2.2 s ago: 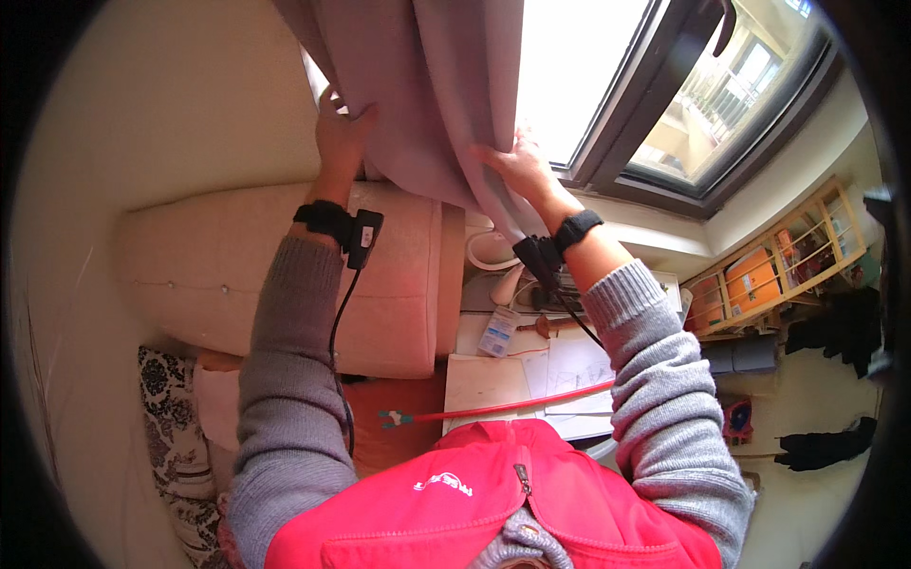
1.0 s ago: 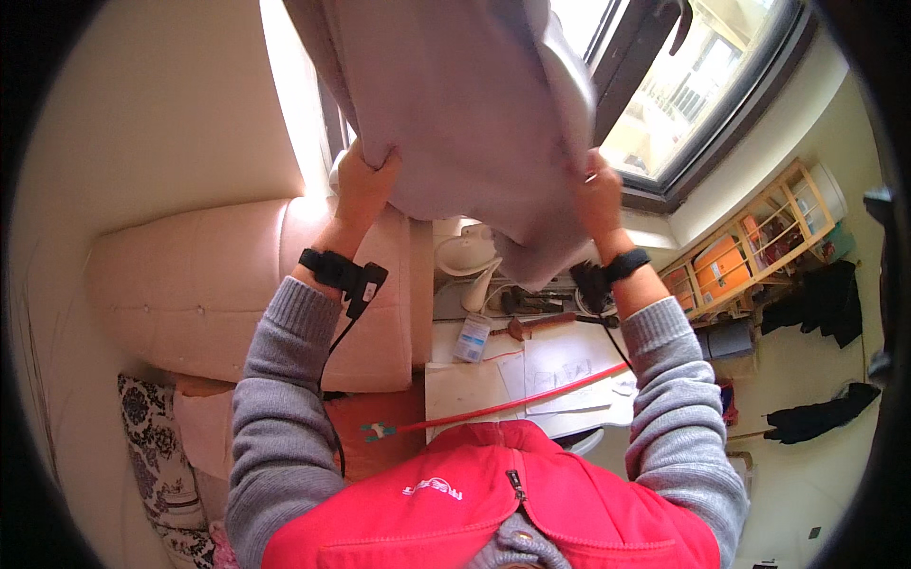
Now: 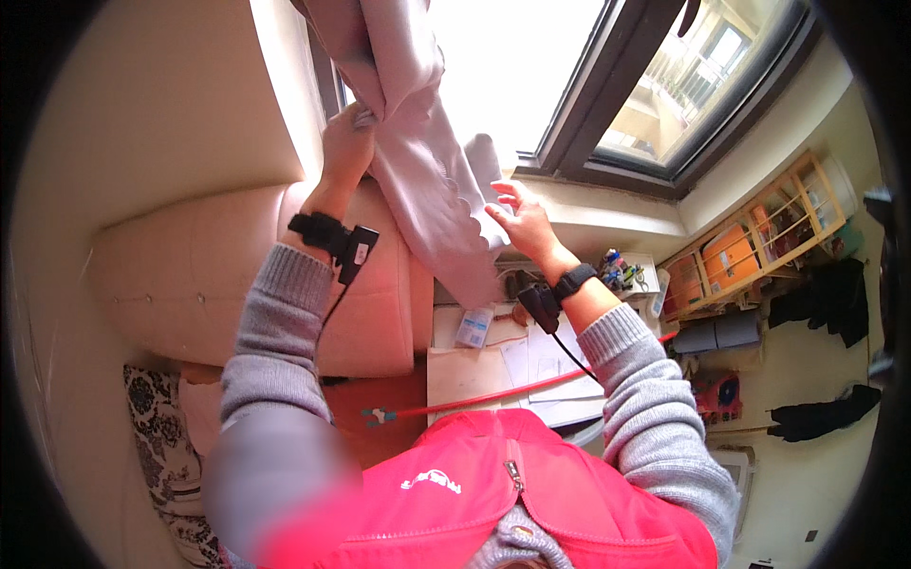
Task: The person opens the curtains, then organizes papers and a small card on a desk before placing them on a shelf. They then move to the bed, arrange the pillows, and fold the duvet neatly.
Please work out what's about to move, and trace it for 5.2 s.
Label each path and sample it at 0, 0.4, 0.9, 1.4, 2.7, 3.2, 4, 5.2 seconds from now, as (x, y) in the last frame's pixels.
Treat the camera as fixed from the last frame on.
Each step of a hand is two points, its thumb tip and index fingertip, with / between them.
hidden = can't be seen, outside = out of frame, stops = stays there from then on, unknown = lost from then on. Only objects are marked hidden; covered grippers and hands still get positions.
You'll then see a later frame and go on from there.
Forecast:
mauve curtain: (416, 135) (452, 92) (557, 181) (397, 155) (405, 178) (356, 193) (382, 160) (382, 197)
left hand: (369, 113)/(372, 111) (439, 53)/(424, 37) (538, 107)/(479, 81) (420, 275)/(412, 264) (435, 324)/(432, 317) (430, 331)/(427, 334) (406, 292)/(401, 285) (425, 319)/(416, 298)
right hand: (487, 208)/(495, 186) (536, 208)/(538, 196) (598, 252)/(588, 243) (514, 285)/(508, 251) (491, 299)/(485, 295) (458, 364)/(443, 339) (463, 277)/(448, 266) (471, 274)/(470, 258)

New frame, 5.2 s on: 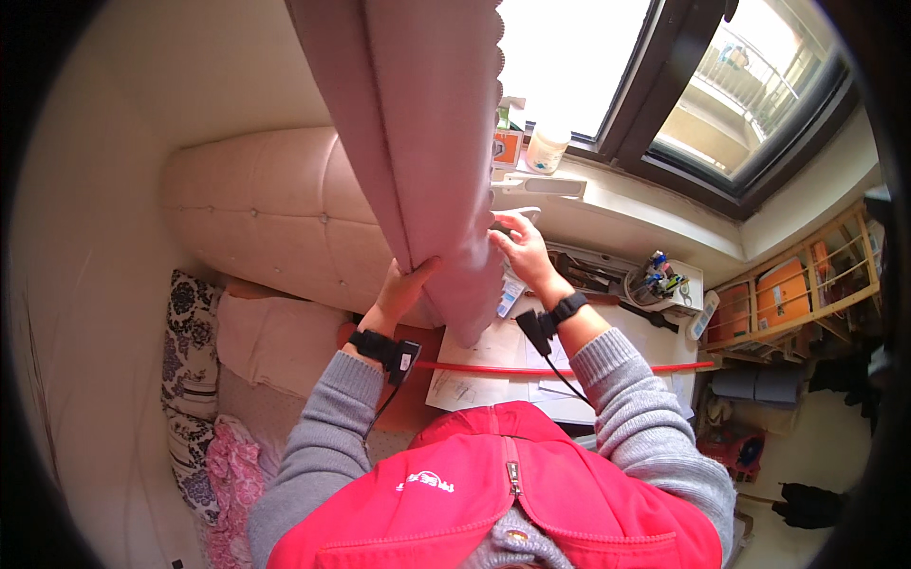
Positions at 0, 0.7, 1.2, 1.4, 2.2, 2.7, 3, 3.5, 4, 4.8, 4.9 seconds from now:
mauve curtain: (420, 142) (435, 165) (464, 153) (441, 136) (434, 24) (378, 33) (403, 13) outside outside outside outside
left hand: (438, 260)/(437, 241) (465, 296)/(477, 287) (477, 304)/(463, 275) (482, 293)/(469, 265) (422, 156)/(444, 149) (384, 152)/(394, 138) (419, 105)/(436, 97) (435, 105)/(447, 94) (470, 128)/(475, 114) (461, 98)/(454, 87) (458, 104)/(449, 95)
right hand: (493, 229)/(496, 213) (498, 325)/(494, 327) (519, 287)/(498, 277) (508, 275)/(496, 263) (485, 119)/(462, 115) (458, 116)/(467, 108) (520, 180)/(521, 169) (583, 394)/(586, 388) (584, 418)/(587, 412) (575, 463)/(577, 460) (575, 463)/(577, 459)

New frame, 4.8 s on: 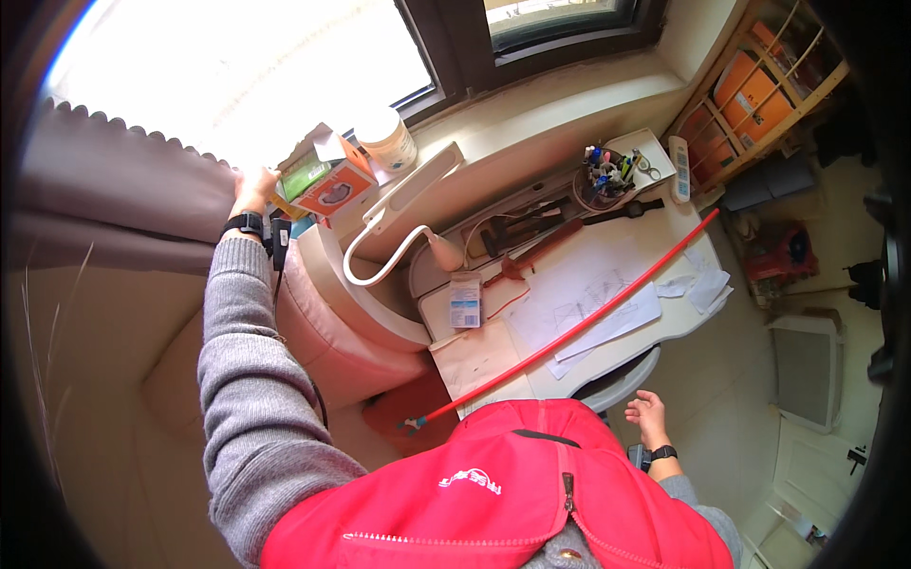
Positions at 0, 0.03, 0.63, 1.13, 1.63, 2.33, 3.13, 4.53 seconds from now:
mauve curtain: (128, 185) (129, 184) (137, 190) (136, 190) (270, 175) stops
white paper scraps: (702, 287) (702, 287) (702, 287) (702, 287) (702, 287) (692, 289) (662, 310) (659, 322)
left hand: (278, 167)/(265, 162) (281, 174)/(269, 171) (271, 197)/(272, 192) (270, 180)/(260, 177) (458, 303)/(466, 290) (573, 365)/(568, 350) (638, 345)/(616, 321) (633, 327)/(626, 319)
right hand: (638, 400)/(638, 393) (637, 399)/(638, 392) (629, 388)/(629, 380) (632, 396)/(632, 389) (650, 350)/(648, 343) (697, 295)/(706, 268) (665, 313)/(663, 306) (665, 328)/(661, 320)

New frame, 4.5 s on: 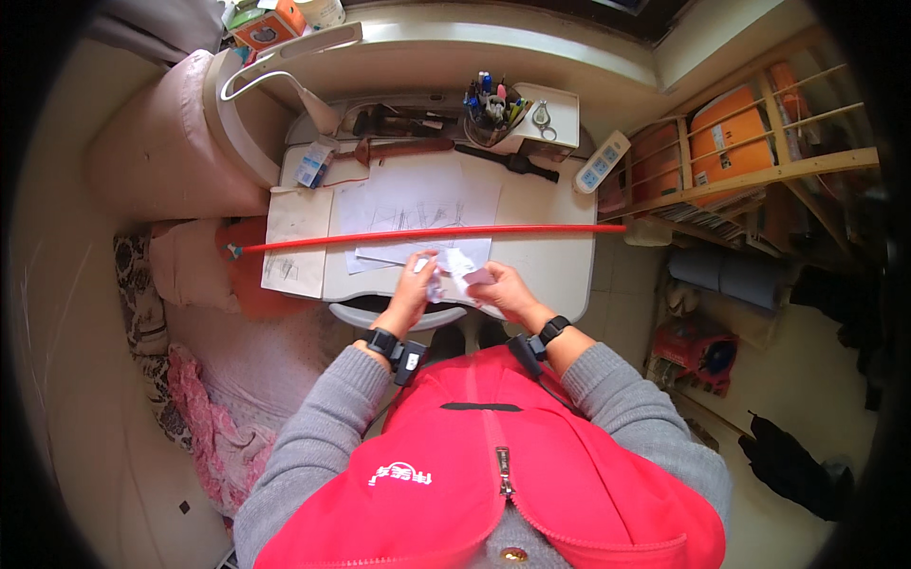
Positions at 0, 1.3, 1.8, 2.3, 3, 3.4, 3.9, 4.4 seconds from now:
white paper scraps: (455, 270) (609, 302) hidden hidden hidden hidden hidden hidden
stack of white sketch sheets: (416, 213) (416, 213) (416, 213) (416, 213) (422, 222) (413, 228) (394, 270) (364, 307)
left hand: (430, 261)/(434, 252) (471, 291)/(478, 257) (409, 309)/(410, 296) (385, 325)/(377, 310) (386, 241)/(358, 234) (364, 258)/(353, 256) (349, 304)/(343, 291) (326, 359)/(324, 353)
right hand: (473, 290)/(476, 280) (594, 286)/(594, 285) (635, 299)/(623, 319) (591, 254)/(595, 235) (531, 233)/(539, 224) (523, 233)/(531, 224) (518, 225)/(524, 216) (499, 263)/(505, 252)

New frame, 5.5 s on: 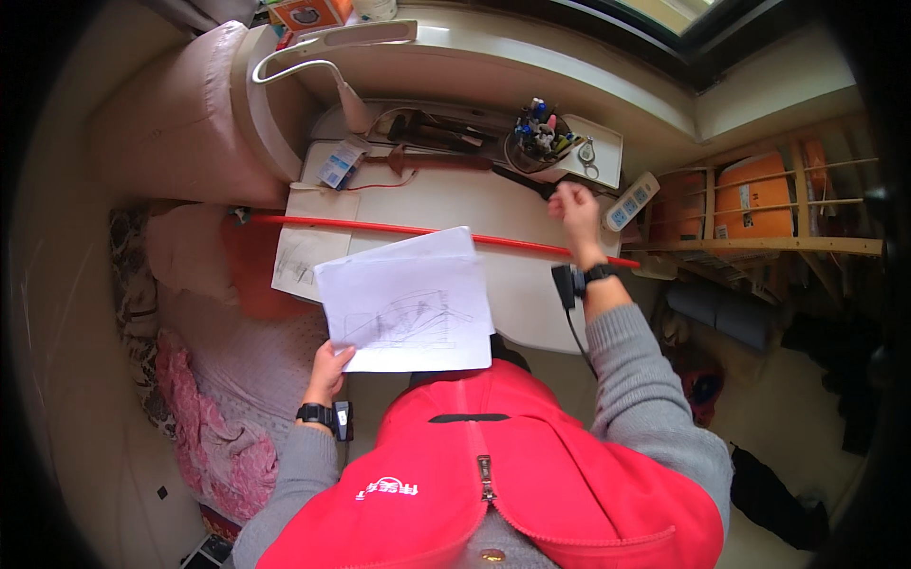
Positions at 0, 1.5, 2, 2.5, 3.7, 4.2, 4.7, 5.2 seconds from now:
stack of white sketch sheets: (407, 303) (457, 275) (483, 275) stops
small blue and white box: (340, 165) (340, 165) (343, 157) (394, 220) (422, 266) (440, 268) (482, 268) (484, 260)
left hand: (355, 349)/(353, 338) (388, 234)/(372, 214) (351, 183)/(337, 153) (354, 221)/(405, 222) (401, 257)/(431, 241) (413, 255)/(446, 244) (445, 243)/(479, 266) (450, 232)/(491, 261)
right hand: (557, 190)/(554, 190) (490, 291)/(492, 282) (537, 293)/(556, 273) (444, 221)/(450, 185) (472, 275)/(469, 261) (488, 279)/(491, 263) (517, 239)/(516, 233) (515, 232)/(504, 219)

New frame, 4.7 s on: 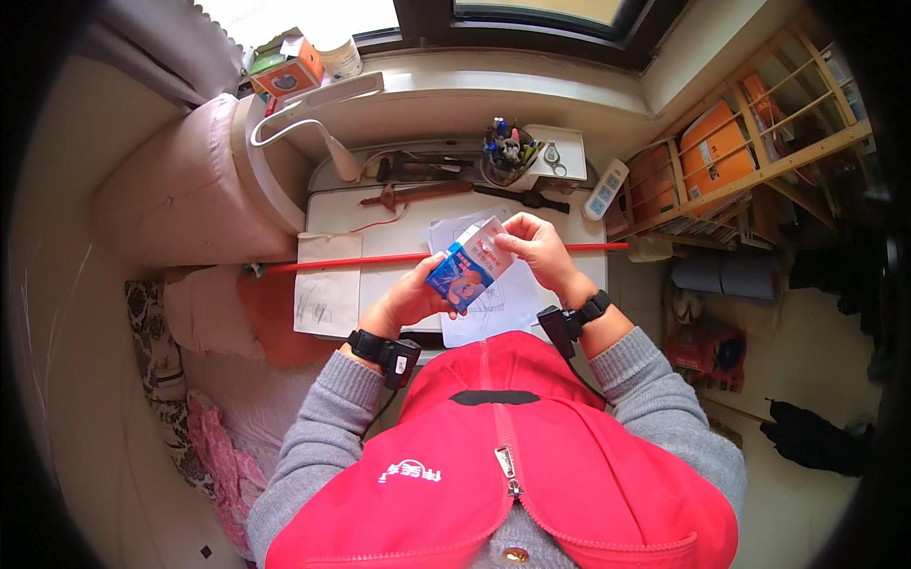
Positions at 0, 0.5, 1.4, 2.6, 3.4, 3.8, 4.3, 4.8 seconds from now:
small blue and white box: (471, 265) (474, 259) (453, 96) (447, 31) (796, 252) hidden hidden hidden
left hand: (438, 252)/(473, 269) (442, 245)/(483, 263) (346, 332)/(363, 329) (352, 379)/(361, 374) (448, 306)/(453, 303) (516, 294)/(511, 289) (585, 300)/(581, 295) (568, 324)/(562, 318)
right hand: (499, 237)/(497, 233) (497, 233)/(487, 225) (468, 91)/(464, 72) (471, 22)/(465, 17) (811, 259)/(810, 246) unknown

